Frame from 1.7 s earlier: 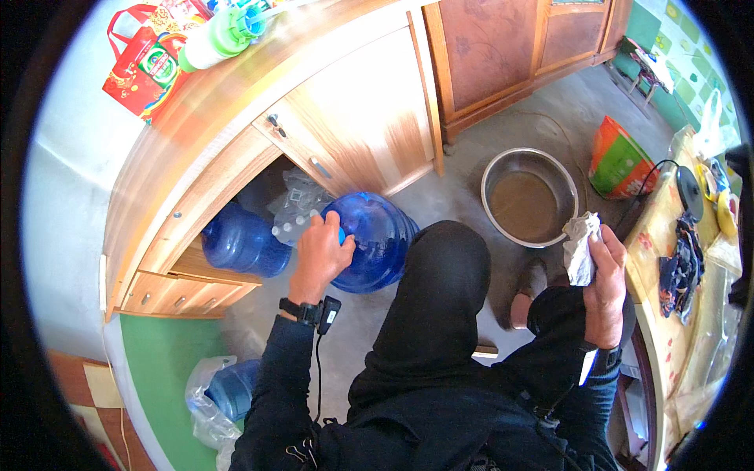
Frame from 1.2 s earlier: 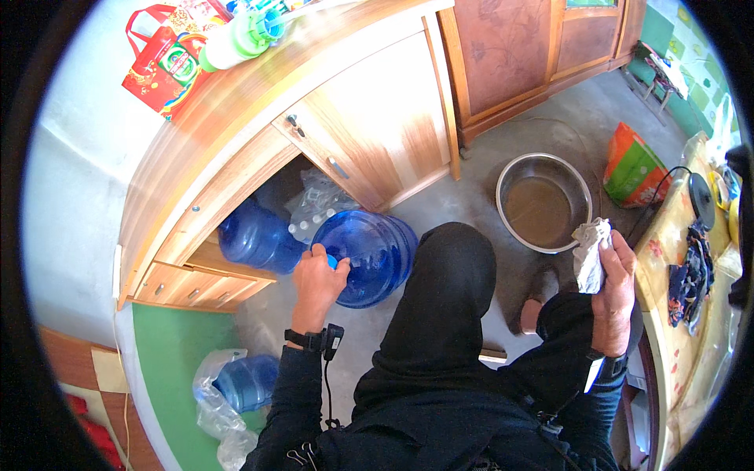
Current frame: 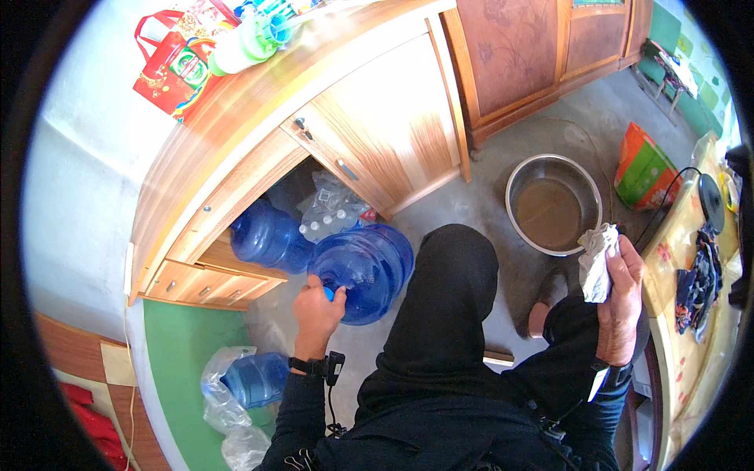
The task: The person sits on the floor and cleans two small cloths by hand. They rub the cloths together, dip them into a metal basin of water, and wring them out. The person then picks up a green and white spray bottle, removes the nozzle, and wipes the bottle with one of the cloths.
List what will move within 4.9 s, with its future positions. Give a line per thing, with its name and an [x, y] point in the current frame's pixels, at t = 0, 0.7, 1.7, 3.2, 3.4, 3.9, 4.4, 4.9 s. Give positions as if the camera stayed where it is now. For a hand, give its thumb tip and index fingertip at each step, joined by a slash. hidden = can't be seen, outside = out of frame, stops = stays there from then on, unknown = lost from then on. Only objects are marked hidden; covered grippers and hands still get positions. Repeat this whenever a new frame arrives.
large blue water jug: [360, 272] [367, 271] [343, 290] [333, 277] [340, 274] [355, 264] [355, 264] [336, 253]
crumpled grey-white cloth: [597, 261] [596, 263] [593, 264] [566, 251] [564, 249] [566, 246] [571, 242] [603, 235]
left hand: [343, 292]/[319, 283] [366, 307]/[346, 296] [321, 326]/[301, 330] [286, 287]/[273, 286] [299, 280]/[288, 269] [321, 259]/[311, 244] [324, 257]/[312, 240] [389, 207]/[380, 190]
right hand: [609, 247]/[599, 239] [610, 249]/[600, 243] [607, 246]/[596, 242] [577, 233]/[567, 230] [576, 231]/[565, 229] [577, 231]/[567, 230] [581, 228]/[572, 228] [617, 226]/[607, 220]

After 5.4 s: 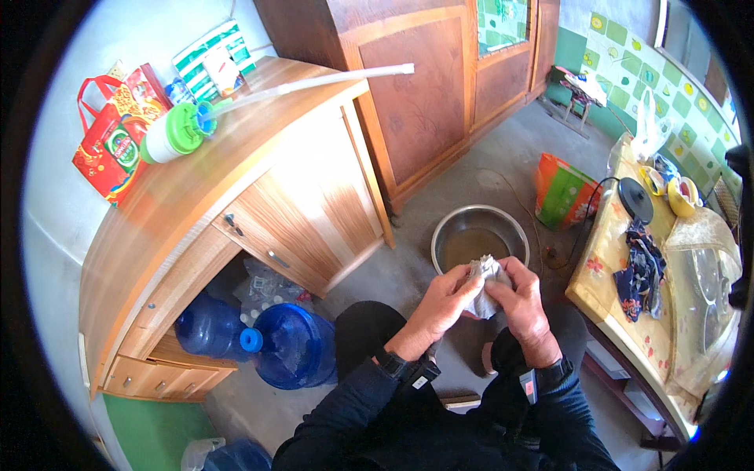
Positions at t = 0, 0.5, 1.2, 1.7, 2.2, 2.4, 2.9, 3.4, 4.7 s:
crumpled grey-white cloth: [485, 286] [481, 270] [390, 267] [347, 312] [362, 322] [367, 325] [367, 326] [367, 310] [429, 197]
round metal basin: [479, 243] [479, 243] [479, 243] [478, 244] [487, 232] [492, 223] [496, 204] stops
left hand: [479, 279]/[483, 272] [463, 255]/[468, 257] [350, 213]/[369, 207] [352, 216]/[377, 224] [375, 213]/[396, 221] [379, 212]/[399, 221] [384, 209]/[400, 218] [378, 205]/[393, 213] [424, 197]/[425, 199]
right hand: [489, 283]/[488, 273] [486, 267]/[485, 264] [450, 284]/[447, 298] [478, 294]/[477, 295] [479, 286]/[483, 287] [484, 274]/[487, 275] [491, 248]/[495, 249] [486, 236]/[481, 240] [437, 202]/[437, 204]

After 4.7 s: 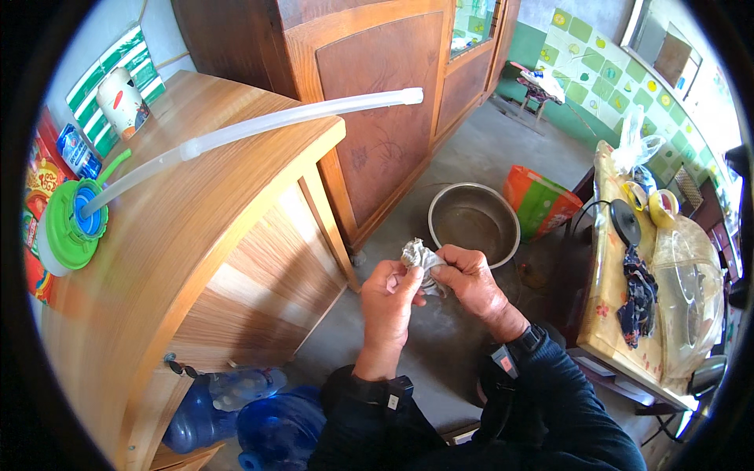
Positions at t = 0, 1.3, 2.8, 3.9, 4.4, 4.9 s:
crumpled grey-white cloth: [422, 265] [437, 261] [456, 297] [460, 302] [471, 305] [471, 308]
green and white water pump with tube: [71, 226] [71, 226] [71, 226] [71, 226] [45, 258] hidden
left hand: [418, 268]/[416, 267] [424, 270]/[424, 263] [403, 315]/[394, 308] [112, 169]/[130, 177] [102, 182]/[118, 171] [119, 154]/[125, 153]
right hand: [433, 271]/[431, 272] [449, 261]/[445, 268] [461, 293]/[447, 291] [464, 298]/[453, 299] [474, 300]/[463, 300] [473, 306]/[467, 309]

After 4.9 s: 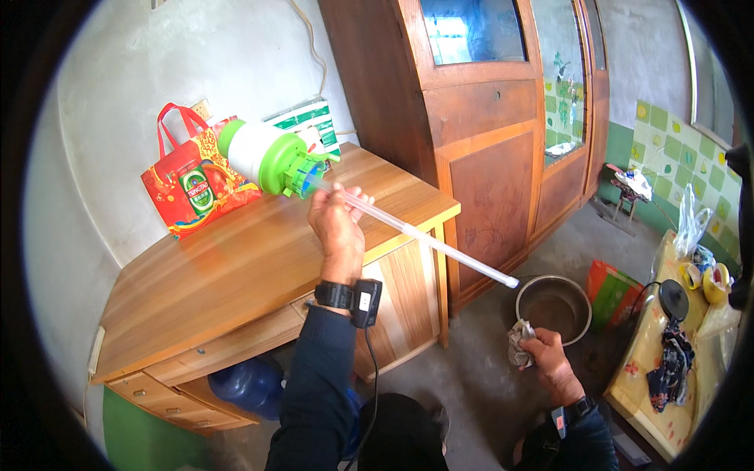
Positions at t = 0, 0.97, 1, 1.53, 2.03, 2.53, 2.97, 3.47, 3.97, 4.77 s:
crumpled grey-white cloth: [521, 344] [553, 355] [556, 354] [558, 352] [559, 352] [561, 351] [565, 348] [566, 349] [565, 350] [567, 343]
green and white water pump with tube: [269, 158] [407, 259] [411, 259] [438, 270] [465, 278] [468, 270] [448, 260] [418, 260] [424, 260] [363, 267]
left hand: [338, 184]/[339, 185] [463, 316]/[462, 309] [466, 317]/[466, 311] [476, 332]/[476, 324] [480, 338]/[480, 332] [479, 337]/[475, 324] [474, 331]/[467, 321] [467, 326]/[469, 322] [469, 326]/[473, 322] [418, 318]/[440, 310]
right hand: [522, 342]/[518, 345] [552, 356]/[545, 358] [555, 354]/[548, 356] [561, 351]/[551, 349] [564, 353]/[555, 351] [566, 351]/[557, 345] [570, 348]/[560, 344] [572, 346]/[560, 343] [571, 347]/[559, 344] [574, 338]/[561, 340]

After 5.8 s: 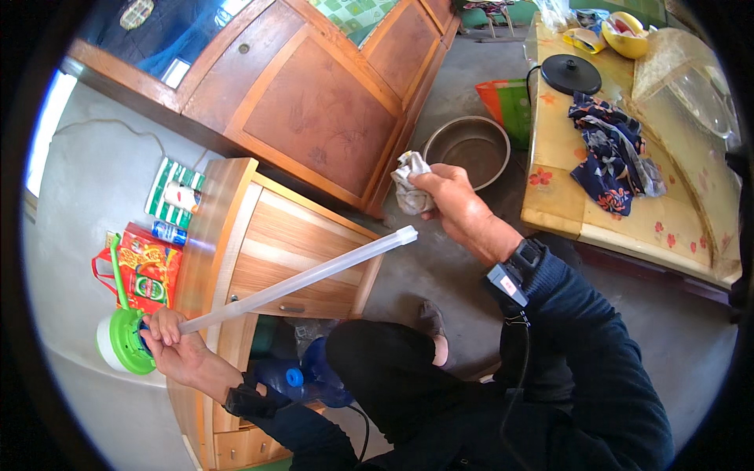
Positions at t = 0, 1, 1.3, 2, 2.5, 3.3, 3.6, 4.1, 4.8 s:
crumpled grey-white cloth: [412, 183] [402, 184] [402, 184] [401, 184] [403, 187] [403, 189] [389, 217] [373, 234] [373, 209]
green and white water pump with tube: [127, 339] [178, 321] [180, 318] [182, 320] [182, 316] [151, 289] [164, 272] [228, 236] [274, 198]
left hand: [138, 328]/[144, 320] [175, 312]/[176, 320] [180, 312]/[179, 321] [175, 316]/[174, 314] [180, 314]/[181, 310] [184, 287]/[202, 275] [215, 266]/[231, 255] [302, 252]/[313, 251] [332, 244]/[342, 245]
right hand: [412, 174]/[407, 182] [402, 175]/[397, 182] [402, 174]/[396, 183] [399, 174]/[397, 182] [401, 177]/[397, 183] [403, 176]/[394, 188] [386, 215]/[383, 215] [368, 231]/[364, 227] [375, 201]/[363, 192]

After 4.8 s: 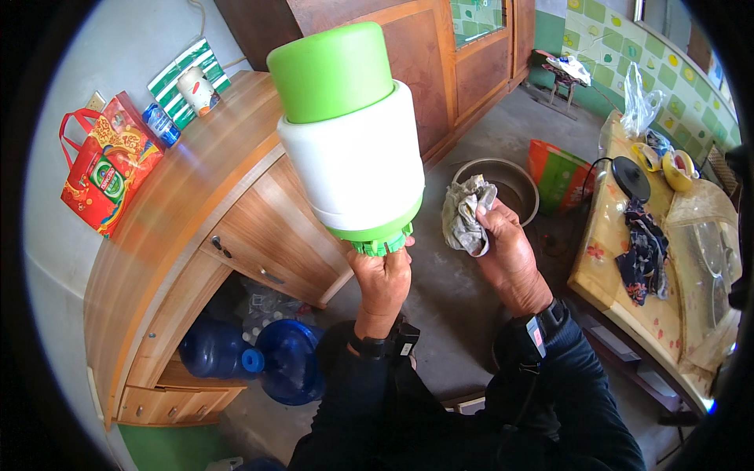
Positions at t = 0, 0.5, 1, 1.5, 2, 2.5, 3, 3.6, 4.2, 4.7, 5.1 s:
crumpled grey-white cloth: [468, 214] [475, 158] [513, 167] [513, 217] [518, 213] [520, 209] [522, 205] [512, 188] [489, 187] [487, 152] [437, 214]
green and white water pump with tube: [349, 144] [402, 145] [453, 144] [482, 162] [484, 158] [502, 158] [490, 151] [456, 160] [405, 161] [410, 168] [414, 162]
left hand: [396, 231]/[406, 236] [407, 224]/[410, 219] [421, 225]/[423, 218] [427, 222]/[423, 210] [429, 224]/[418, 208] [445, 220]/[426, 174] [449, 234]/[433, 180] [460, 252]/[414, 174] [415, 227]/[382, 181] [405, 227]/[392, 189] [409, 220]/[396, 187]
right hand: [477, 208]/[463, 193] [471, 164]/[457, 144] [490, 188]/[477, 139] [524, 179]/[495, 162] [531, 178]/[500, 161] [536, 179]/[513, 156] [531, 169]/[507, 157] [503, 180]/[485, 161] [498, 184]/[463, 166] [487, 166]/[493, 122] [460, 222]/[458, 191]

